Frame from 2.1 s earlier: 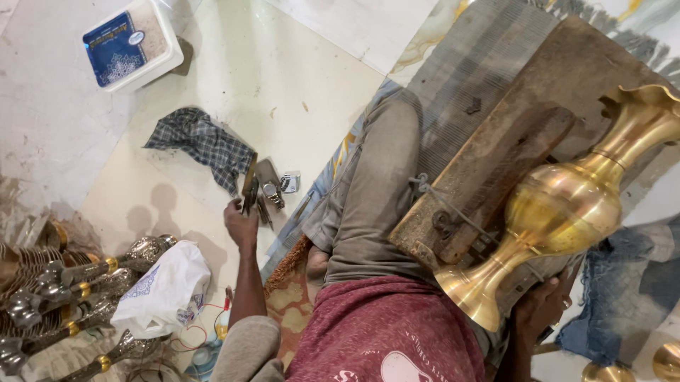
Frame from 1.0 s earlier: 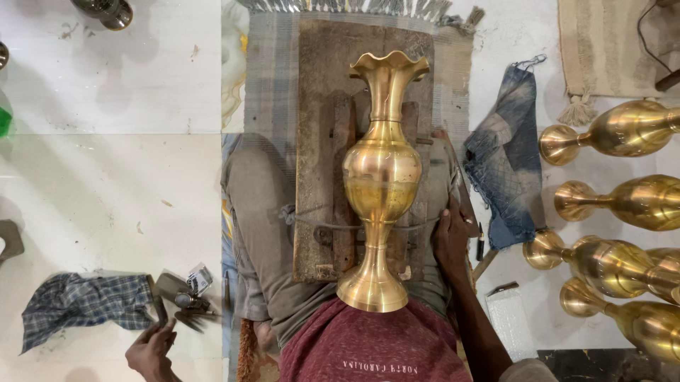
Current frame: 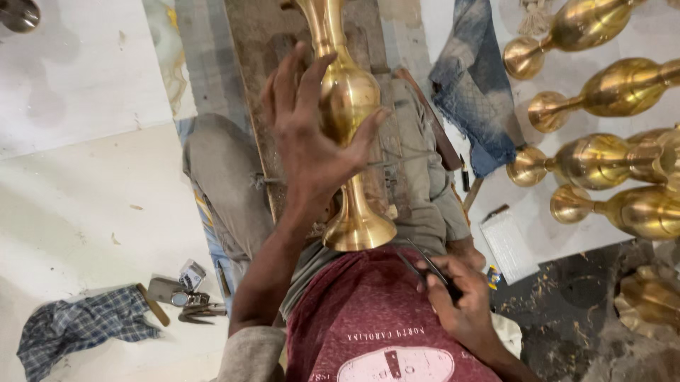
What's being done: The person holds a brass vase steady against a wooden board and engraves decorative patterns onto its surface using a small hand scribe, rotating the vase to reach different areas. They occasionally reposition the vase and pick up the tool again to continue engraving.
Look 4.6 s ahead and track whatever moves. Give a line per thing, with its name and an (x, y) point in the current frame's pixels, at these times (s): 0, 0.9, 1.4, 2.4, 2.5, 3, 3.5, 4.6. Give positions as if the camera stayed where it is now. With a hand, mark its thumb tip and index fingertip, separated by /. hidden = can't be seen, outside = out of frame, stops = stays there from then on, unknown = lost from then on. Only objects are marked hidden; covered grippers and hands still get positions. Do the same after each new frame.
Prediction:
dark metal divider scribe: (433, 274) (400, 235) (399, 234) (441, 212) (439, 172) (428, 102) (423, 84) (415, 113)
left hand: (378, 114)/(334, 60) (382, 102)/(342, 59) (382, 101)/(345, 59) (378, 135)/(310, 69) (380, 134)/(313, 68) (373, 106)/(321, 54) (372, 107)/(323, 70) (386, 148)/(319, 66)
right hand: (431, 277)/(422, 268) (389, 234)/(383, 239) (386, 236)/(379, 236) (466, 220)/(438, 203) (448, 186)/(438, 161) (420, 104)/(426, 68) (405, 106)/(402, 49) (419, 121)/(460, 118)

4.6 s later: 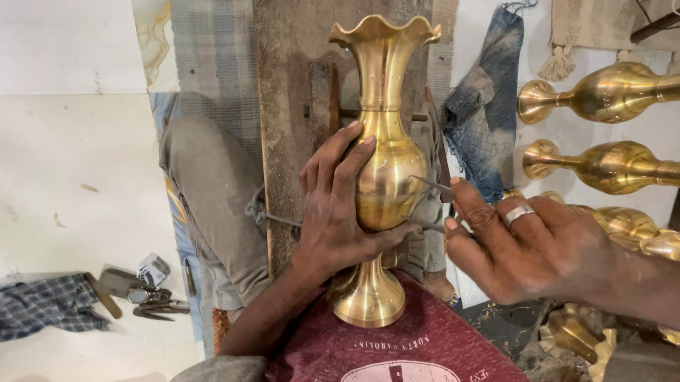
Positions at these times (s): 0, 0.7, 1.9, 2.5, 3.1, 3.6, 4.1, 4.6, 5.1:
dark metal divider scribe: (455, 208) (447, 281) (418, 381) (428, 366) (485, 220) (485, 187) (486, 181) (456, 207) (444, 212)
left hand: (412, 228)/(367, 140) (431, 315)/(403, 254) outside outside (415, 196)/(364, 129) (409, 188)/(351, 124) (412, 188)/(354, 124) (408, 228)/(362, 141) (405, 230)/(366, 145)
right hand: (458, 222)/(500, 231) (454, 268)/(444, 262) outside outside/(444, 367) (449, 234)/(491, 176) (455, 207)/(476, 142) (461, 206)/(468, 136) (481, 211)/(481, 207) (458, 225)/(507, 243)

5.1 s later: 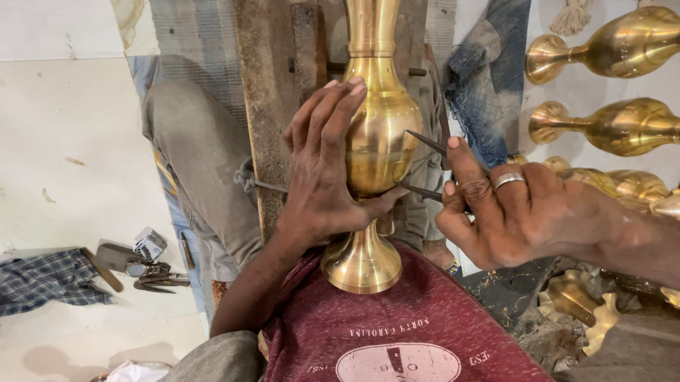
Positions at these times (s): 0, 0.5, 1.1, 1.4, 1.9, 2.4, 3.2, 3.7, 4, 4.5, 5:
dark metal divider scribe: (441, 170) (441, 167) (451, 134) (466, 116) (461, 122) (472, 130) (413, 153) (369, 137) (418, 147) (479, 101) (449, 164)
left hand: (400, 192)/(354, 94) (403, 190)/(355, 96) (399, 183)/(344, 86) (412, 164)/(339, 73) (422, 151)/(351, 89) (420, 147)/(363, 104) (403, 185)/(305, 113) (397, 190)/(299, 104) (399, 189)/(300, 106) (398, 184)/(309, 101) (391, 189)/(311, 107)
right hand: (456, 183)/(508, 200) (461, 180)/(507, 195) (488, 169)/(447, 132) (479, 151)/(483, 151) (441, 146)/(445, 108) (531, 80)/(517, 49) (420, 170)/(411, 144) (405, 173)/(415, 166) (404, 163)/(400, 142) (471, 138)/(492, 137) (495, 152)/(466, 126)

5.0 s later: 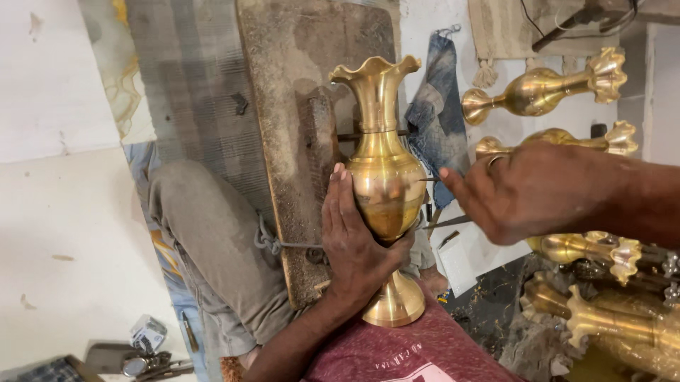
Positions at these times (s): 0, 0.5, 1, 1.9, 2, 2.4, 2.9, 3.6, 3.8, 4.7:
dark metal divider scribe: (452, 202) (466, 171) (425, 205) (419, 208) (423, 210) (434, 216) (441, 216) (431, 214) (437, 215) (446, 182)
right hand: (485, 188)/(458, 172) (483, 193)/(472, 194) (438, 236)/(466, 225) (444, 237)/(452, 228) (441, 241)/(455, 227) (457, 235)/(444, 200) (466, 216)/(448, 199) (442, 243)/(405, 218) (446, 246)/(433, 220) (452, 182)/(438, 149)

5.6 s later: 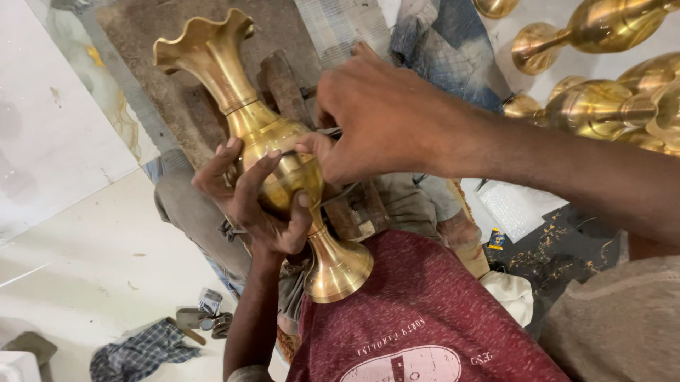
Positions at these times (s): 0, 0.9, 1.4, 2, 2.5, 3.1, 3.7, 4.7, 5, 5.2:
brass vase with fluted rim: (278, 164) (279, 162) (275, 178) (274, 177) (282, 166) (289, 170) (285, 171) (285, 163) stops
dark metal divider scribe: (322, 135) (313, 157) (290, 170) (376, 177) (427, 181) (416, 178) (401, 165) (377, 144) stops
left hand: (301, 192)/(271, 158) (282, 205)/(269, 163) (276, 218)/(276, 157) (311, 205)/(246, 160) (334, 194)/(224, 161) (323, 201)/(230, 162) (311, 193)/(231, 155) (321, 167)/(239, 142) stops
right hand: (313, 153)/(348, 122) (316, 172)/(353, 167) (298, 177)/(346, 218) (301, 167)/(347, 177) (454, 166)/(407, 154) (439, 162)/(394, 151) (414, 191)/(396, 146) (365, 174)/(343, 104) (366, 173)/(347, 105) (364, 174)/(339, 101)

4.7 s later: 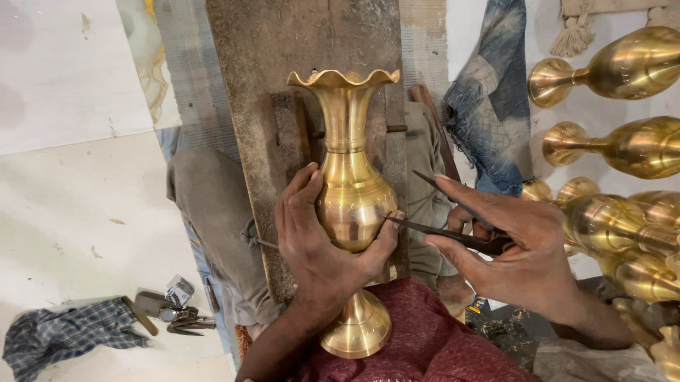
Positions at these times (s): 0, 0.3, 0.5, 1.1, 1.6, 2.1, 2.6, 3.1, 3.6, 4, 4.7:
brass vase with fluted rim: (355, 208) (355, 209) (356, 210) (356, 210) (359, 219) (355, 219) (348, 225) (342, 215) (349, 217) (346, 207) (350, 207)
dark metal divider scribe: (459, 225) (459, 224) (457, 226) (460, 227) (430, 260) (431, 259) (419, 203) (399, 210) (416, 205) (435, 208) (433, 212)
left hand: (385, 220)/(318, 175) (387, 222)/(320, 176) (388, 222)/(320, 177) (388, 224)/(318, 180) (388, 267)/(325, 187) (387, 262)/(323, 195) (375, 273)/(314, 197) (364, 260)/(307, 192) (372, 257)/(317, 183) (385, 221)/(320, 180) (385, 219)/(321, 188)
right hand: (432, 245)/(441, 178) (434, 244)/(445, 180) (434, 246)/(440, 176) (435, 247)/(430, 174) (434, 281)/(399, 269) (431, 276)/(402, 265) (439, 233)/(430, 219) (406, 248)/(415, 213) (430, 228)/(440, 225) (418, 232)/(428, 234) (423, 234)/(421, 230)

